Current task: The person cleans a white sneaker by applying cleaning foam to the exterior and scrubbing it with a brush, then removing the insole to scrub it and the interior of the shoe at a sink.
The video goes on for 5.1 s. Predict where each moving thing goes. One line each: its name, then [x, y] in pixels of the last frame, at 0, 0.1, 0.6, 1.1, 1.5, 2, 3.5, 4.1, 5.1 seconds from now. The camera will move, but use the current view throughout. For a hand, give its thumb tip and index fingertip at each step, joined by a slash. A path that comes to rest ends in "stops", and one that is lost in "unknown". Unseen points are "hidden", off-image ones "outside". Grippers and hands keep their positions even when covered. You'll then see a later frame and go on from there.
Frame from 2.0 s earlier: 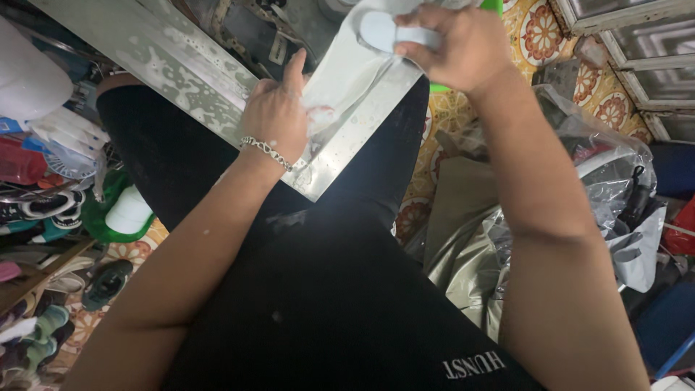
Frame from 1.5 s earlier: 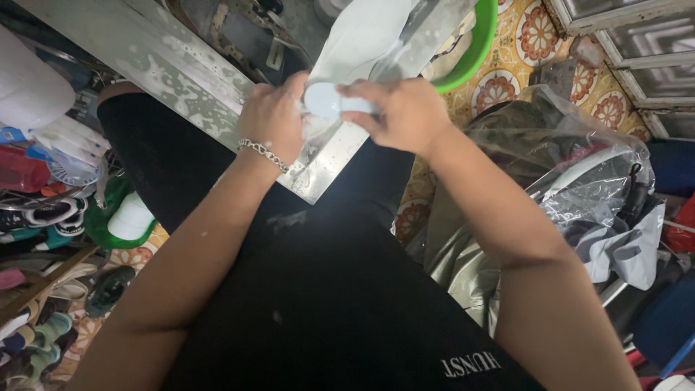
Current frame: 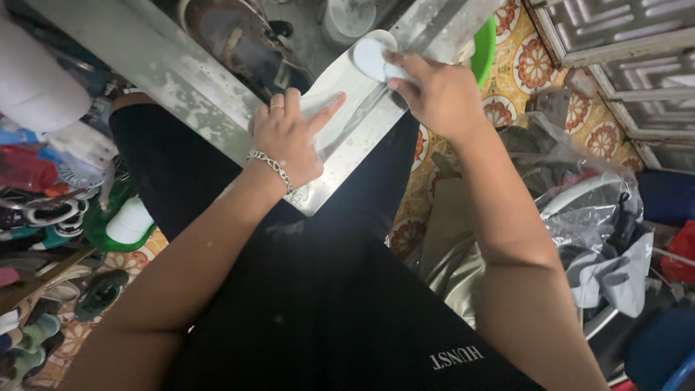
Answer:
white insole with blue underside: [339, 92] [343, 90] [349, 85] [350, 87] [354, 86] [352, 84] [346, 81] stops
pale blue scrub brush: [391, 68] [404, 57] [392, 70] [403, 72] [414, 50] [373, 94] [392, 54] [402, 63] [392, 77]
left hand: [308, 146]/[340, 90] [309, 147]/[342, 94] [313, 144]/[346, 96] [312, 149]/[346, 101] [314, 150]/[349, 105] [318, 141]/[352, 104] [311, 139]/[350, 117] [311, 137]/[345, 117] [317, 127]/[327, 121]
right hand: [392, 78]/[395, 46] [397, 73]/[396, 45] [389, 80]/[393, 55] [387, 93]/[394, 68] [394, 74]/[402, 49] [379, 100]/[384, 74] [375, 76]/[386, 50] [388, 88]/[395, 63] [379, 104]/[386, 75]

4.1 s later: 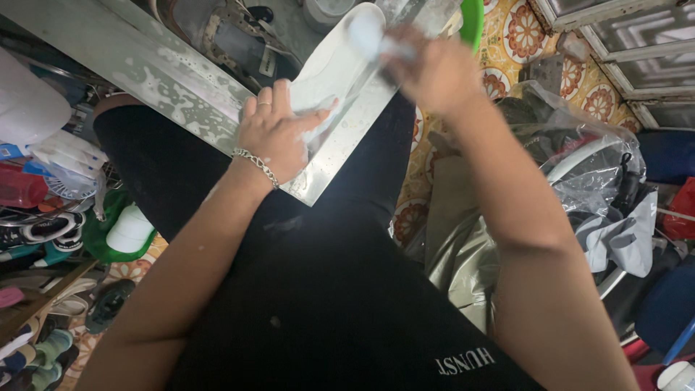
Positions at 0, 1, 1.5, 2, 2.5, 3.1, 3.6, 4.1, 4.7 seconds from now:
pale blue scrub brush: [389, 45] [380, 61] [350, 95] [362, 63] [323, 108] [365, 57] [335, 103] [383, 44] [348, 87]
left hand: [301, 133]/[334, 109] [305, 122]/[316, 114] [309, 124]/[287, 65] [310, 126]/[281, 58] [313, 125]/[273, 49] [313, 126]/[270, 52] [313, 126]/[272, 53] [313, 127]/[275, 56] [314, 128]/[277, 55]
right hand: [376, 73]/[382, 46] [368, 91]/[373, 60] [365, 101]/[359, 69] [348, 95]/[350, 65] [334, 110]/[337, 79] [349, 80]/[359, 52] [341, 109]/[344, 78] [366, 72]/[375, 45] [348, 94]/[355, 65]

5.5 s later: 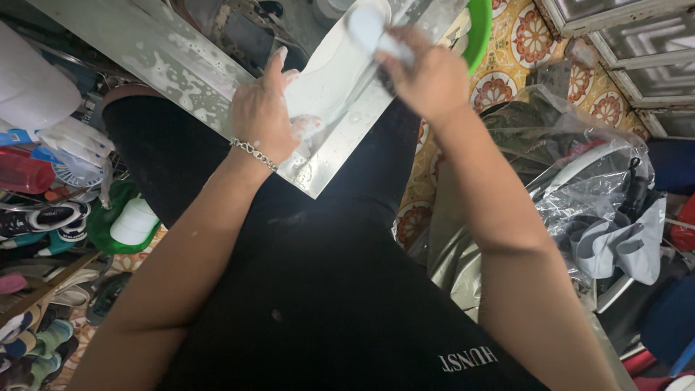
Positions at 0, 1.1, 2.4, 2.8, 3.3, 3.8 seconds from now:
white insole with blue underside: [331, 67] [337, 71] outside outside outside outside
pale blue scrub brush: [388, 42] [423, 16] [371, 17] stops
left hand: [316, 122]/[281, 50] [313, 124]/[286, 55] outside outside outside outside
right hand: [366, 73]/[378, 44] [407, 28]/outside outside outside outside outside

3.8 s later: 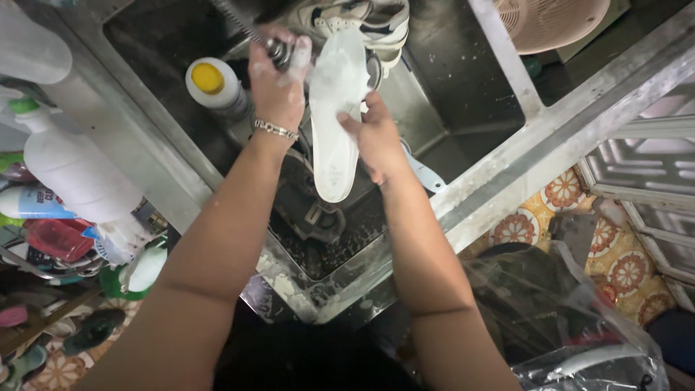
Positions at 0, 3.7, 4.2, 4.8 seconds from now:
white insole with blue underside: [338, 111] [422, 109] [411, 116] [413, 112]
right hand: [339, 116]/[345, 91] [442, 97]/[467, 79] [433, 97]/[449, 82] [429, 103]/[444, 85]

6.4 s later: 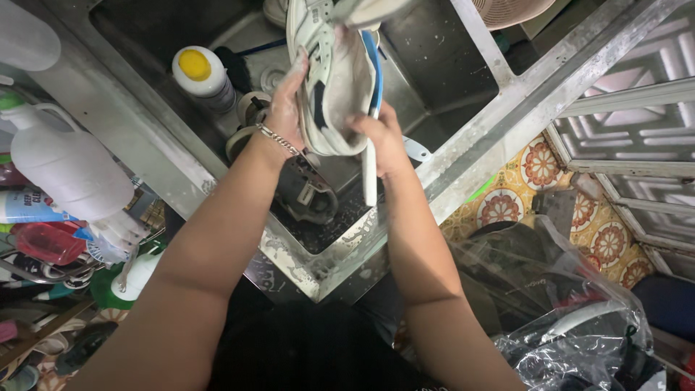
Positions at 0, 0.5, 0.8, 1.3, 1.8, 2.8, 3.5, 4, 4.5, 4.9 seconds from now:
white insole with blue underside: [372, 114] [407, 126] [376, 163] [355, 167] [354, 141] hidden [339, 117] hidden hidden hidden
white sneaker with navy accents: [329, 65] [314, 56] [310, 54] [349, 88] [329, 75] [338, 71] [350, 53] [364, 55] [355, 71] [321, 73]
chrome flexible faucet sprayer: hidden hidden hidden hidden hidden hidden hidden outside [258, 3] [245, 30]
left hand: [302, 57]/[336, 57] [283, 48]/[317, 42] [285, 51]/[312, 45] [309, 79]/[346, 77] [300, 57]/[332, 54] [314, 107]/[288, 35] [308, 29]/[306, 17] outside outside [255, 3]/[241, 7]
right hand: [352, 118]/[349, 101] [404, 112]/[393, 123] [360, 159]/[356, 171] [333, 94]/[343, 71] [340, 114]/[338, 63] [347, 98]/[351, 84] [352, 56]/[341, 46] [351, 65]/[374, 40] [340, 76]/[373, 56] [316, 73]/[345, 56]

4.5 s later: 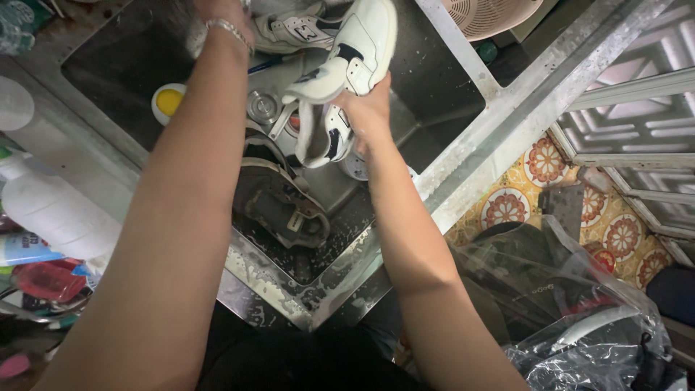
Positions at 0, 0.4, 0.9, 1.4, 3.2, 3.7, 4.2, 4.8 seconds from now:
white insole with blue underside: hidden hidden [296, 127] [312, 147] hidden hidden hidden hidden
white sneaker with navy accents: [345, 81] [308, 82] [297, 86] [296, 107] [302, 139] [291, 131] [288, 126] [292, 135]
chrome flexible faucet sprayer: [228, 12] [214, 56] [212, 47] [214, 49] hidden hidden hidden hidden
left hand: outside [221, 25]/[206, 30] [247, 27]/[223, 35] [253, 34]/[235, 35] unknown
right hand: [329, 90]/[364, 61] [303, 84]/[333, 60] [294, 91]/[293, 63] [281, 101]/[280, 75] [292, 87]/[286, 72] [288, 70]/[285, 66] [285, 63]/[286, 69] [275, 66]/[281, 71]

